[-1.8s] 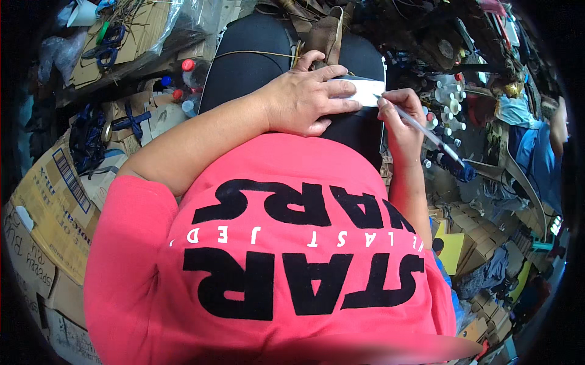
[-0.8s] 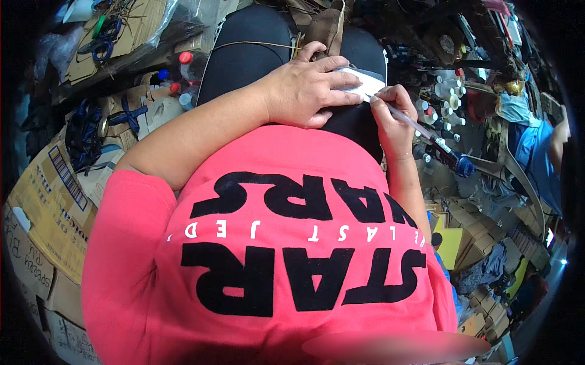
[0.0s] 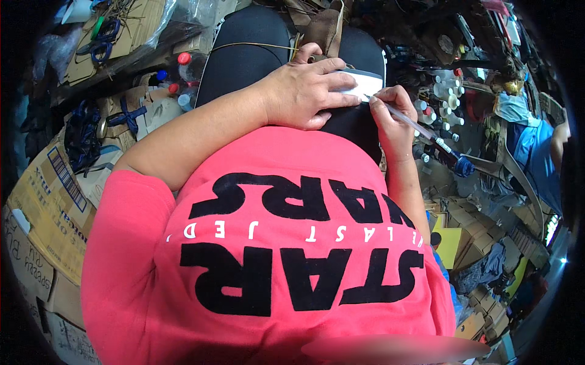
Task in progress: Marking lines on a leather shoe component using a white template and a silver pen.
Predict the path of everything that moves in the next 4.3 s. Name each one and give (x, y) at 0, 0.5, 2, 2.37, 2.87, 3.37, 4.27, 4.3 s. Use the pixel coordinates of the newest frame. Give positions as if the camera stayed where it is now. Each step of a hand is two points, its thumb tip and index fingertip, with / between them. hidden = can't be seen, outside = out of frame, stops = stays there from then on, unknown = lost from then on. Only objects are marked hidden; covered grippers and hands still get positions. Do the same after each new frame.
right hand: (371, 99)/(376, 101) (371, 100)/(376, 103) (373, 99)/(377, 102) (372, 100)/(376, 102) (373, 100)/(377, 103) (372, 100)/(377, 103) (386, 94)/(385, 92) (387, 94)/(386, 91)

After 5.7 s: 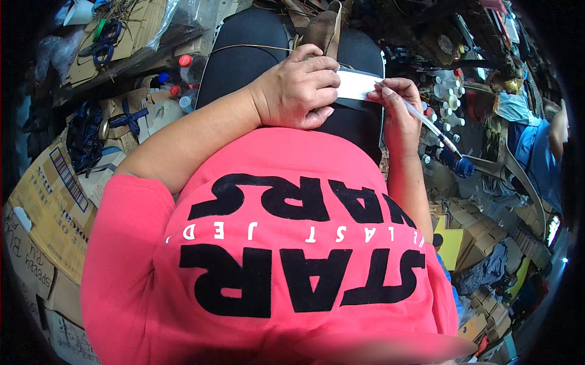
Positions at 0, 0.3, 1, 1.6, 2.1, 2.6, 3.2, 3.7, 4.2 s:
silver marking pen: (420, 118) (419, 116) (408, 127) (405, 125) (407, 125) (408, 125) (410, 124) (413, 126) (421, 124)
left hand: (325, 107)/(333, 96) (324, 112)/(351, 99) unknown
right hand: (386, 89)/(385, 83) (384, 88)/(385, 84) (366, 101)/(373, 103) (365, 101)/(372, 102) (366, 100)/(372, 102) (369, 99)/(375, 102) (371, 99)/(376, 102) stops

